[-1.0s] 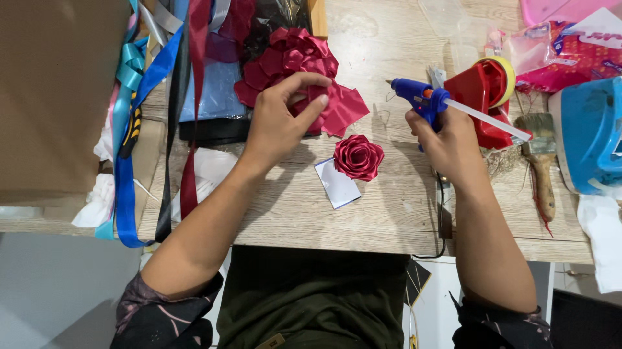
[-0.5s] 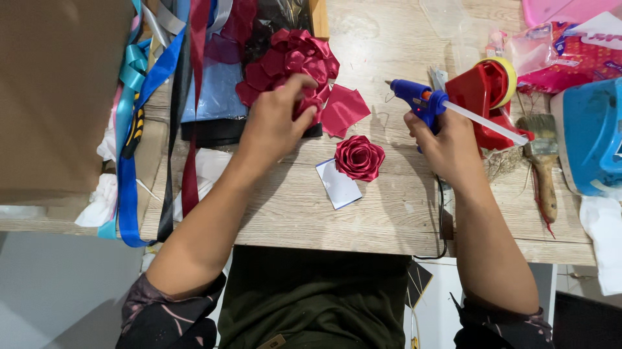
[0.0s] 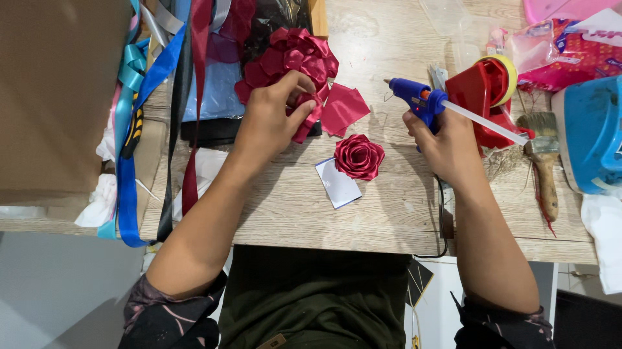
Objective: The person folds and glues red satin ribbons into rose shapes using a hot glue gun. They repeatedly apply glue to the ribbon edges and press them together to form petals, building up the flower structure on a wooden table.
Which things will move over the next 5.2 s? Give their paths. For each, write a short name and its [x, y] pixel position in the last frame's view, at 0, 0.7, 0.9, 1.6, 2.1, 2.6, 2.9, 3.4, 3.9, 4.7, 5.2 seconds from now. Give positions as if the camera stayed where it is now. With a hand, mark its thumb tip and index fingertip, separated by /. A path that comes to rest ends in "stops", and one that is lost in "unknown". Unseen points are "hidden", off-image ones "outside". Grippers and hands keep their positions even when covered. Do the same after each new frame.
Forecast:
blue hot glue gun: [420, 97] [414, 97] [413, 92] [400, 128] [401, 128] [413, 120] [415, 125] [410, 122] [423, 111] [409, 95] [407, 104]
red satin ribbon petal: [307, 113] [314, 111] [332, 94] [329, 71] [332, 72] [335, 75] [336, 81] [343, 93] [348, 98] [346, 80] [352, 81]
left hand: [313, 107]/[316, 91] [331, 110]/[334, 95] [330, 100]/[338, 77] [324, 97]/[324, 53] [326, 99]/[326, 56] [325, 102]/[329, 61] [325, 92]/[332, 69] [338, 101]/[346, 73] [338, 106]/[347, 76] [327, 92]/[333, 68] [334, 95]/[337, 64]
right hand: [410, 119]/[414, 125] [405, 112]/[412, 123] [401, 109]/[403, 119] [384, 144]/[402, 128] [380, 140]/[398, 140] [393, 129]/[406, 133] [392, 133]/[403, 136] [390, 133]/[407, 136] [407, 127]/[417, 133] [388, 100]/[397, 91] [434, 181]/[460, 120]

